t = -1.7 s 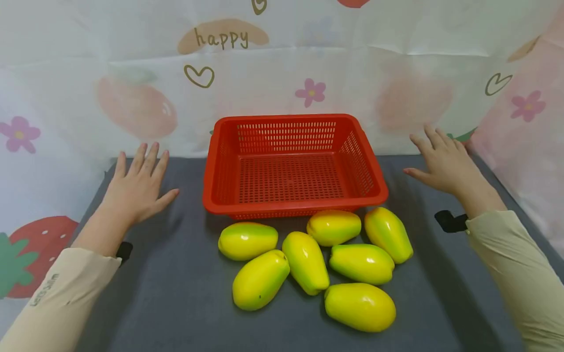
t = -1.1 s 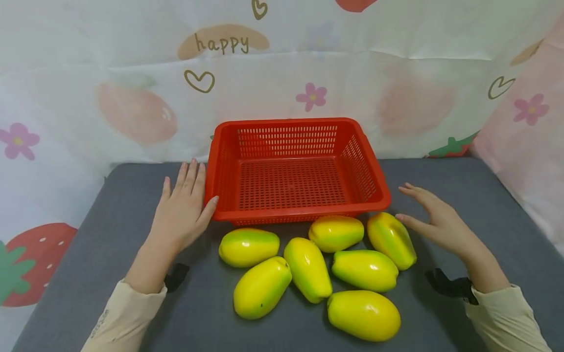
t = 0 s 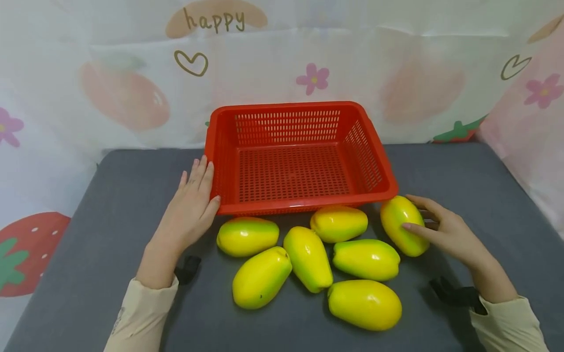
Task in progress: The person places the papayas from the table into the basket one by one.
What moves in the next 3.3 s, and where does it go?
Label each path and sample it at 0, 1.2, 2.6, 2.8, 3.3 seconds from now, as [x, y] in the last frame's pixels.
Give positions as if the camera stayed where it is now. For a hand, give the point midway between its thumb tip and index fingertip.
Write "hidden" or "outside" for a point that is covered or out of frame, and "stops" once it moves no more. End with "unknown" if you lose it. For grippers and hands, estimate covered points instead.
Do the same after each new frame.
yellow-green papaya: [405, 225] [427, 183] [357, 150] [346, 150] [312, 148]
right hand: [393, 208] [420, 168] [351, 137] [341, 136] [308, 136]

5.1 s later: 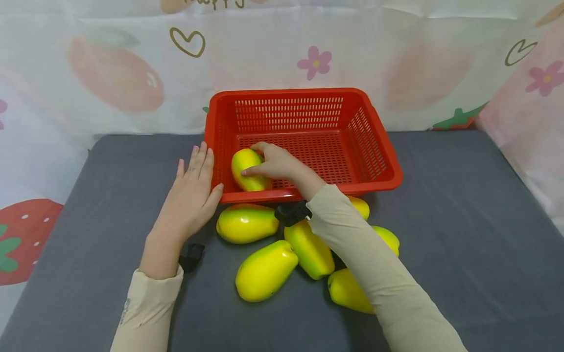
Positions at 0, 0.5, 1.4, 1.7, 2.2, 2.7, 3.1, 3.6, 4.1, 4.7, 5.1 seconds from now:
yellow papaya: [356, 290] [356, 290] [356, 290] [356, 290] [356, 290] [356, 290] [356, 290] [356, 290] [367, 291] [367, 302] [367, 300]
right hand: [245, 160] [247, 161] [263, 151] [277, 149] [317, 169] [356, 212] [367, 243] [372, 265] [368, 276] [360, 287] [360, 287]

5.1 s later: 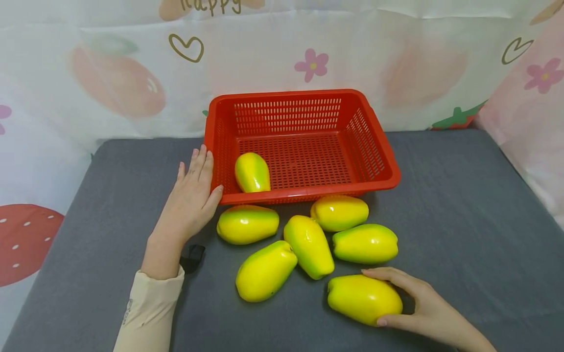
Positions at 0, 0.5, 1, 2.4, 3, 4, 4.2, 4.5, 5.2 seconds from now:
yellow papaya: [365, 299] [369, 297] [373, 289] [348, 230] [334, 195] [309, 159] [303, 159] [297, 158] [293, 163]
right hand: [360, 287] [366, 284] [370, 278] [348, 227] [335, 191] [308, 154] [302, 153] [295, 151] [290, 157]

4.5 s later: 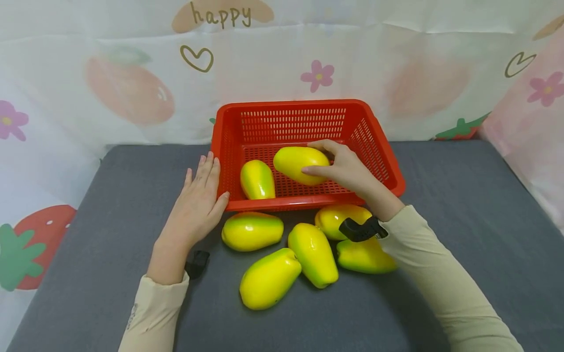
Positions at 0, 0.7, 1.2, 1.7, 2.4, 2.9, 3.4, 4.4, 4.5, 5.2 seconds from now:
yellow papaya: [301, 165] [298, 170] [298, 178] [293, 179] stops
right hand: [300, 159] [295, 164] [297, 172] [296, 173] [293, 175] [295, 171] [297, 165] [334, 185] [338, 189] [356, 220]

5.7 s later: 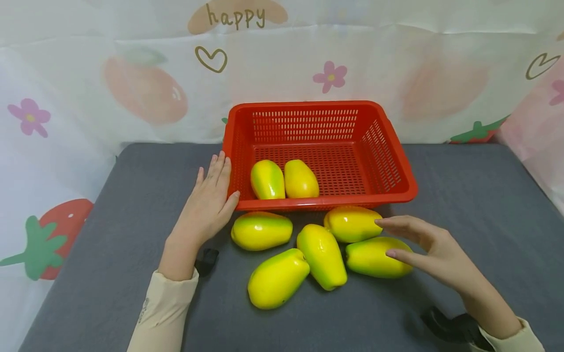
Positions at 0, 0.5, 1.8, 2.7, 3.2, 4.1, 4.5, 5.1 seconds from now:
yellow papaya with green stripe: [380, 257] [380, 257] [381, 262] [379, 269] [379, 271] [384, 261] [386, 256] [390, 252]
right hand: [373, 234] [377, 236] [376, 242] [371, 257] [370, 259] [376, 250] [378, 245] [382, 241]

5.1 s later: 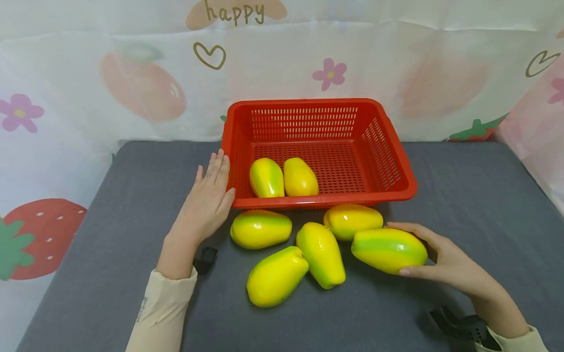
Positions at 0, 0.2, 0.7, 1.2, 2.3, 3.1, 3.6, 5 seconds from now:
yellow papaya with green stripe: [389, 250] [393, 246] [395, 227] [390, 204] [363, 175] [344, 163] [339, 163] [329, 176]
right hand: [382, 240] [386, 236] [392, 221] [386, 201] [359, 172] [338, 159] [333, 159] [328, 172]

